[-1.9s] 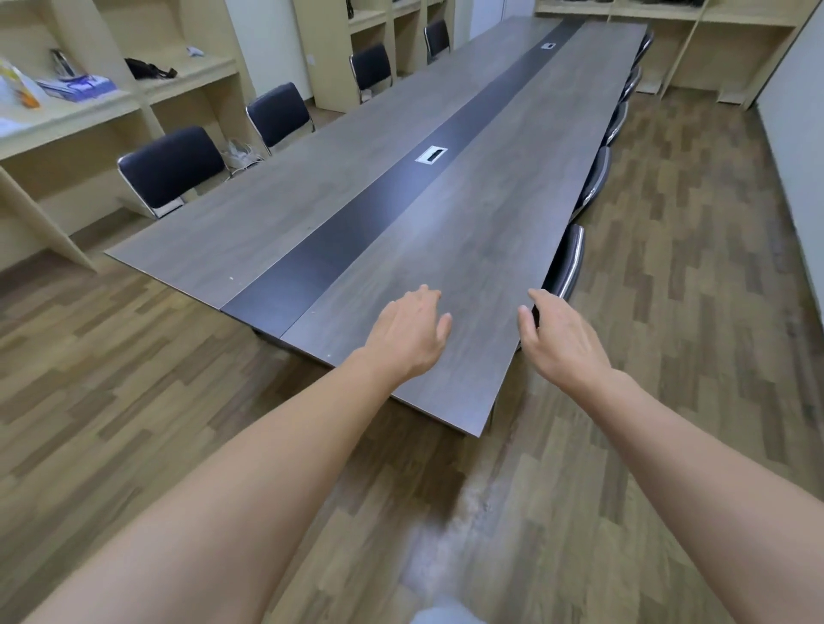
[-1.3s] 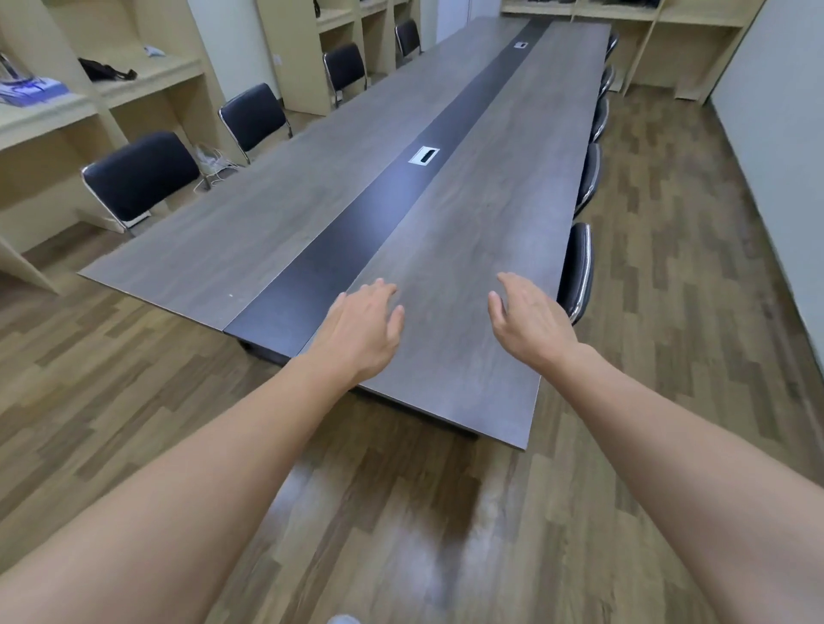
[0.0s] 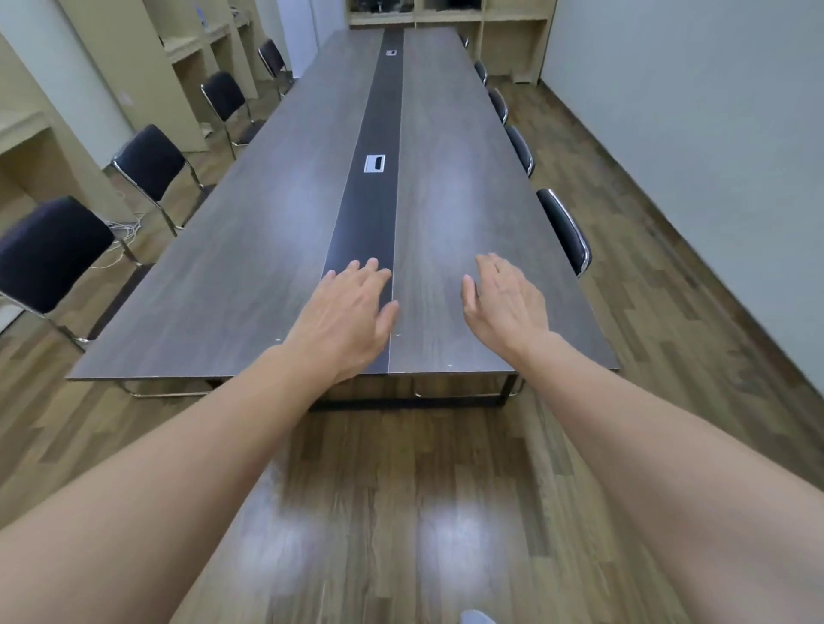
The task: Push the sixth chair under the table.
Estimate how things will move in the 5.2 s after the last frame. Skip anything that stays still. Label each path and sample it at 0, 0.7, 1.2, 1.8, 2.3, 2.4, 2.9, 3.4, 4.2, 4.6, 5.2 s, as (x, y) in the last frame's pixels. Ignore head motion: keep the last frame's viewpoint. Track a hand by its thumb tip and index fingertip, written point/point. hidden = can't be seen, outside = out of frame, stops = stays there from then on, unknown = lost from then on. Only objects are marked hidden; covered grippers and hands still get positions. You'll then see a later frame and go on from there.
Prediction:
left hand: (391, 302)/(382, 275) (298, 274)/(308, 243) (239, 243)/(254, 222) (63, 261)/(99, 235) outside outside outside outside outside outside outside
right hand: (472, 275)/(481, 272) (407, 265)/(428, 252) (334, 244)/(350, 249) (196, 270)/(218, 267) (87, 283)/(119, 260) (83, 277)/(114, 254) (28, 236)/(55, 227) outside outside outside outside

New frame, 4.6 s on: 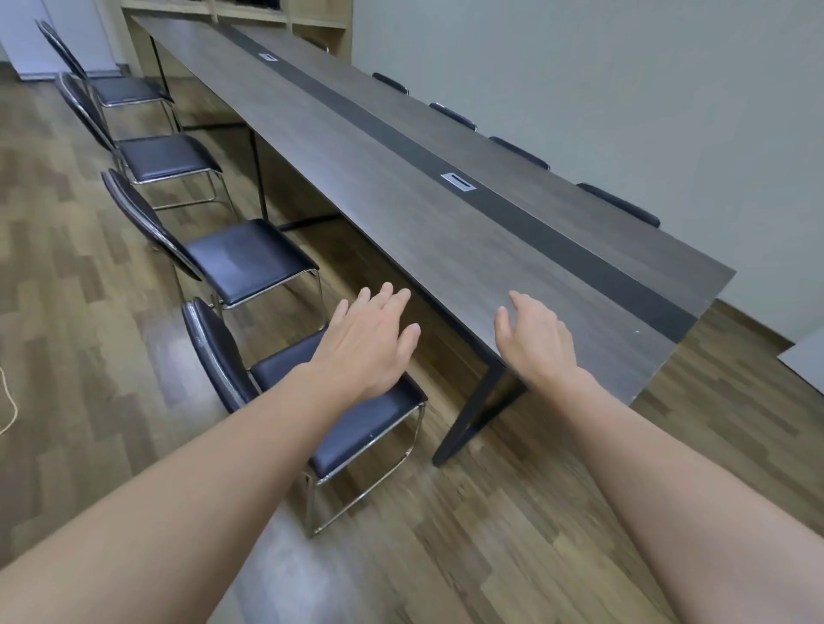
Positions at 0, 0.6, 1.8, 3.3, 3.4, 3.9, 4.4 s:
left hand: (413, 323)/(404, 287) (343, 262)/(344, 236) (240, 270)/(259, 258) (243, 316)/(257, 305) (240, 321)/(253, 308) (224, 325)/(229, 303) (221, 321)/(217, 296)
right hand: (507, 307)/(513, 306) (432, 271)/(439, 279) (293, 296)/(308, 306) (270, 360)/(277, 372) (272, 371)/(265, 382) (282, 412)/(283, 431) (285, 419)/(284, 445)

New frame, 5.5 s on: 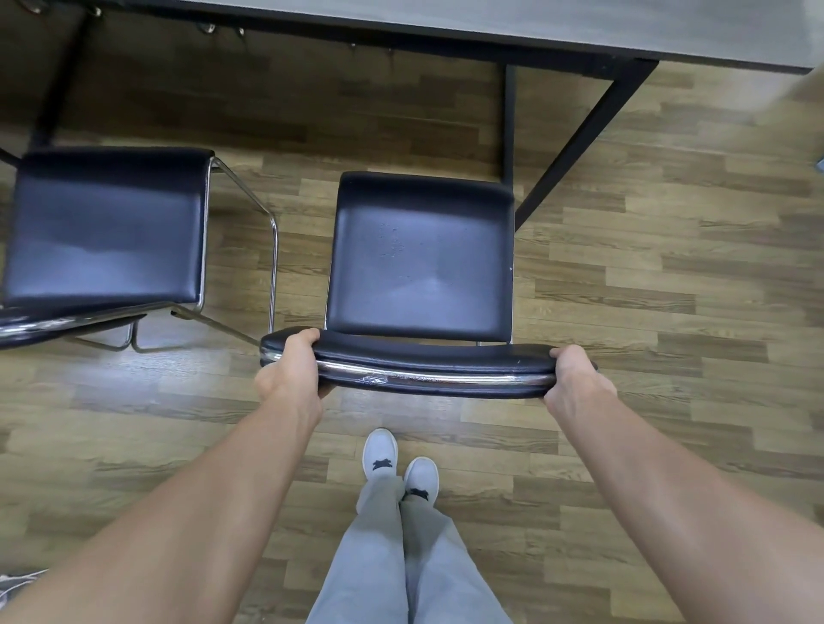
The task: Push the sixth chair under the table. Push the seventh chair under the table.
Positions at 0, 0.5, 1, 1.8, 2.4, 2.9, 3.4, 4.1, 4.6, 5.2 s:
black chair with chrome frame: (420, 293) (419, 262) (421, 224) (434, 165) (440, 137) (438, 127) (443, 127) (435, 111) stops
left hand: (322, 330)/(307, 353) (319, 279)/(305, 296) (319, 206)/(307, 221) (345, 114)/(326, 146) outside/(342, 77) outside/(346, 39) outside/(348, 46) outside/(380, 1) outside outside

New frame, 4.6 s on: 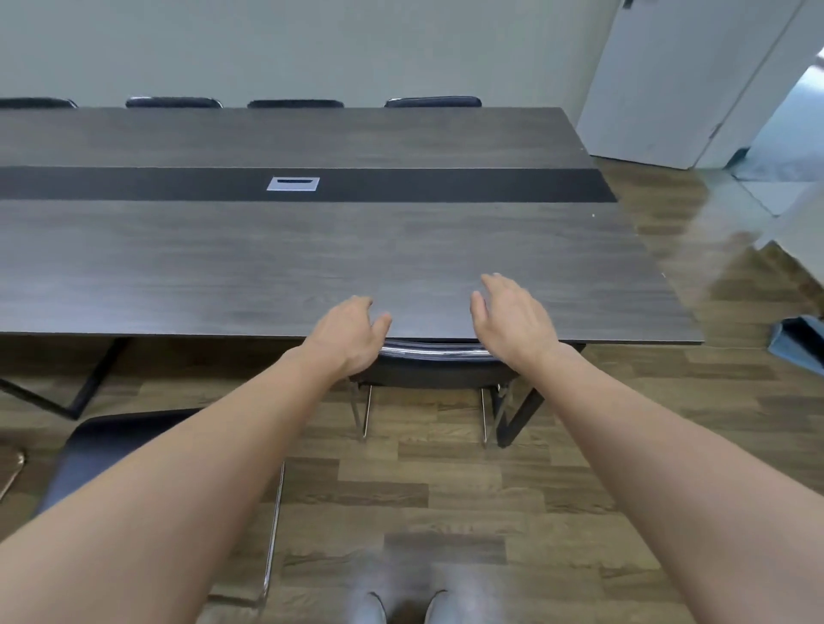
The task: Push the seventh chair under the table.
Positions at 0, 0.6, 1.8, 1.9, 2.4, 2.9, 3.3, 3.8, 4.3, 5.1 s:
black chair with chrome frame: (97, 457) (97, 457) (97, 457) (97, 457) (97, 457) (97, 457) (97, 457) (97, 457) (97, 457) (89, 550)
left hand: (385, 311)/(365, 298) (239, 249)/(229, 216) outside outside outside outside outside outside outside outside
right hand: (480, 292)/(487, 289) (393, 261)/(418, 258) outside outside outside outside outside outside outside outside

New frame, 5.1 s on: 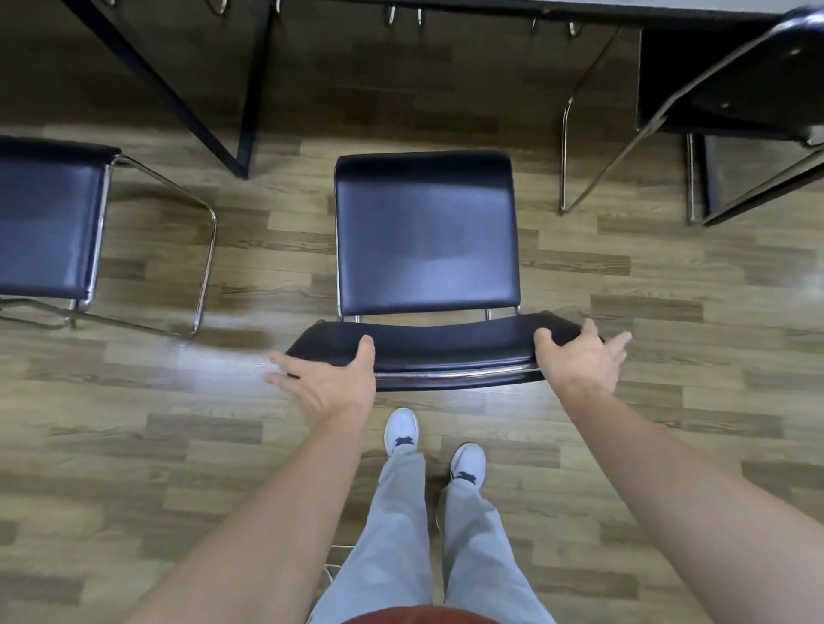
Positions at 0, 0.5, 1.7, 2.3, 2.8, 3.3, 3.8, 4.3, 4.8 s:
black chair with chrome frame: (430, 273) (430, 266) (418, 247) (421, 206) (422, 170) (421, 148) (420, 131) stops
left hand: (367, 339)/(274, 358) (354, 321)/(301, 353) (320, 277)/(272, 296) (333, 204)/(283, 226) (340, 140)/(294, 155) (342, 90)/(296, 113) (340, 36)/(294, 60) outside/(297, 31) outside/(301, 20)
right hand: (546, 333)/(587, 324) (548, 319)/(591, 320) (515, 294)/(553, 303) (518, 224)/(552, 233) (523, 159)/(557, 167) (524, 104)/(557, 118) (514, 65)/(548, 79) outside/(574, 30) outside/(587, 7)

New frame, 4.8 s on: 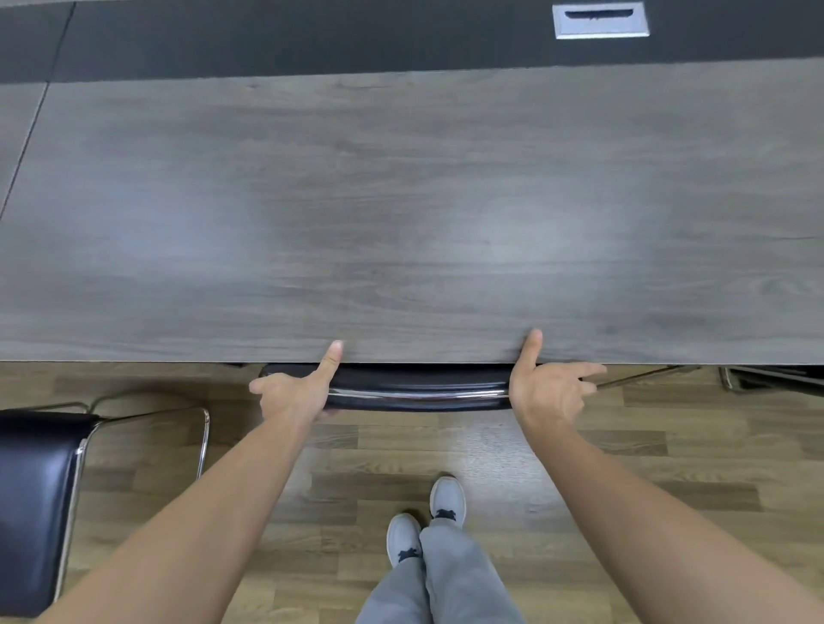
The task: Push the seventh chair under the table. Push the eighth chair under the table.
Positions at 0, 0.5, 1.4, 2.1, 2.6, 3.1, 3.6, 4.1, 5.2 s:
black chair with chrome frame: (422, 382) (418, 382) (405, 370) stops
left hand: (341, 335)/(278, 381) (339, 333)/(266, 390) (243, 264)/(230, 242) outside outside outside unknown
right hand: (544, 333)/(612, 371) (536, 341)/(612, 369) (574, 219)/(560, 243) (357, 251)/(433, 316) outside/(111, 538) outside unknown

